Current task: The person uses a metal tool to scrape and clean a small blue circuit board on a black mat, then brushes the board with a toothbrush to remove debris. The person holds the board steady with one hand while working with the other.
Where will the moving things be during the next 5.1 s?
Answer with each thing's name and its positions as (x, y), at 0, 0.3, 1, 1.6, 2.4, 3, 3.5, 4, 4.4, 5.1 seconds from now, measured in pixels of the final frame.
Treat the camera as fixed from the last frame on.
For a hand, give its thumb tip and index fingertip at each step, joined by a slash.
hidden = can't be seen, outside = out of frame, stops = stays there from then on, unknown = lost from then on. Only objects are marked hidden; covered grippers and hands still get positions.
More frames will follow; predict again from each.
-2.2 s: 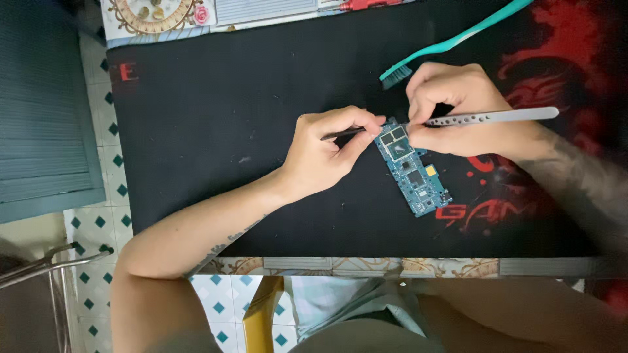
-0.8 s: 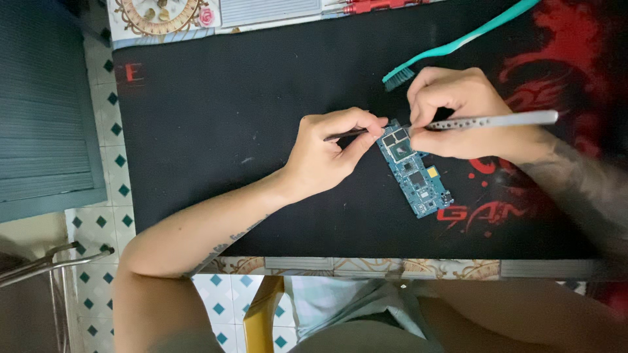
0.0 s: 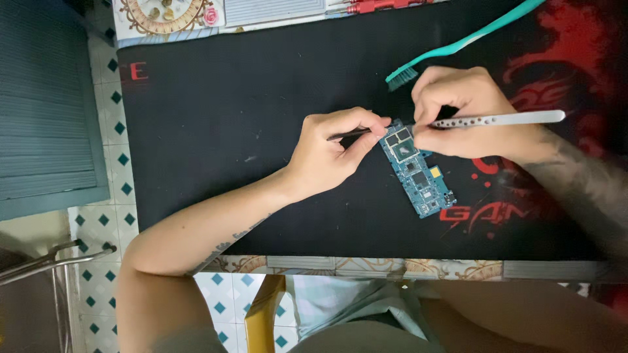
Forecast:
blue circuit board: (416, 170) (416, 169) (417, 170) (409, 166) (400, 161) (397, 168) (413, 154) (418, 151) stops
silver metal tweezers: (485, 121) (483, 126) (468, 130) (415, 201) (441, 148) (550, 82) (546, 126) (533, 149) (529, 162) (526, 163)
thin black tool: (359, 131) (359, 132) (359, 136) (338, 101) (348, 114) (379, 130) (376, 169) (379, 179) (386, 176) (386, 173)
left hand: (379, 131)/(380, 135) (379, 132)/(381, 137) (384, 136)/(387, 137) (354, 110)/(350, 90) (368, 126)/(370, 114) (401, 144)/(403, 133) (414, 158)/(428, 163) (417, 173)/(419, 176) stops
right hand: (415, 132)/(428, 135) (414, 130)/(428, 135) (403, 112)/(399, 112) (394, 180)/(372, 171) (392, 160)/(405, 116) (490, 73)/(480, 78) (455, 130)/(466, 126) (451, 171)/(473, 165) (441, 176)/(471, 175) (440, 173)/(471, 171)

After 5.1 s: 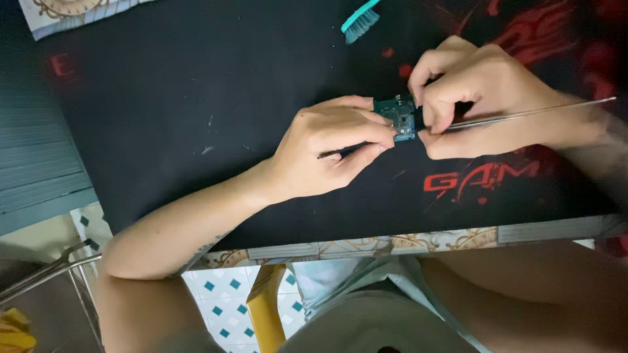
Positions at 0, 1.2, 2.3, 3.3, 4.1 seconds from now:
blue circuit board: (387, 116) (383, 119) (387, 113) (346, 130) (367, 95)
silver metal tweezers: (516, 115) (512, 117) (499, 120) (519, 107) (461, 123)
thin black tool: (350, 148) (352, 146) (345, 139) (354, 180) (337, 134)
left hand: (389, 144)/(390, 148) (390, 141)/(389, 148) (385, 136)/(382, 139) (377, 217)/(368, 215) (371, 163)/(363, 146)
right hand: (417, 138)/(451, 132) (416, 141)/(458, 135) (411, 141)/(447, 135) (416, 127)/(465, 127) (391, 147)/(425, 140)

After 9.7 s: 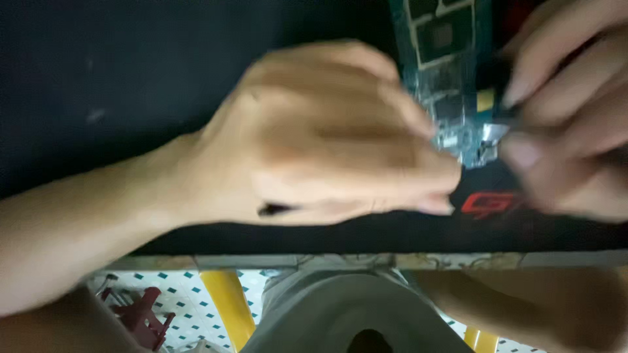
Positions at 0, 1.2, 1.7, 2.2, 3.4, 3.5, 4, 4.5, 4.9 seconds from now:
blue circuit board: (449, 74) (457, 130) (442, 120) (441, 119) (451, 120) (451, 121) (450, 120) (450, 122) (455, 123)
silver metal tweezers: (549, 140) (622, 174) (610, 191) (600, 182) (613, 231) (615, 233) outside (469, 161) outside
thin black tool: (285, 207) (312, 259) (339, 220) (345, 200) (361, 185) stops
left hand: (453, 197)/(437, 184) (440, 169)/(472, 157) (420, 195)/(439, 180) (413, 181)/(430, 179) (426, 172)/(438, 177) (431, 172)/(436, 173) stops
right hand: (507, 152)/(537, 175) (547, 191)/(546, 158) (529, 201)/(528, 181) (530, 207)/(524, 172) (510, 175)/(566, 203) (508, 177)/(546, 195) (503, 172)/(555, 199) (481, 191)/(514, 199) (511, 207)/(538, 205)

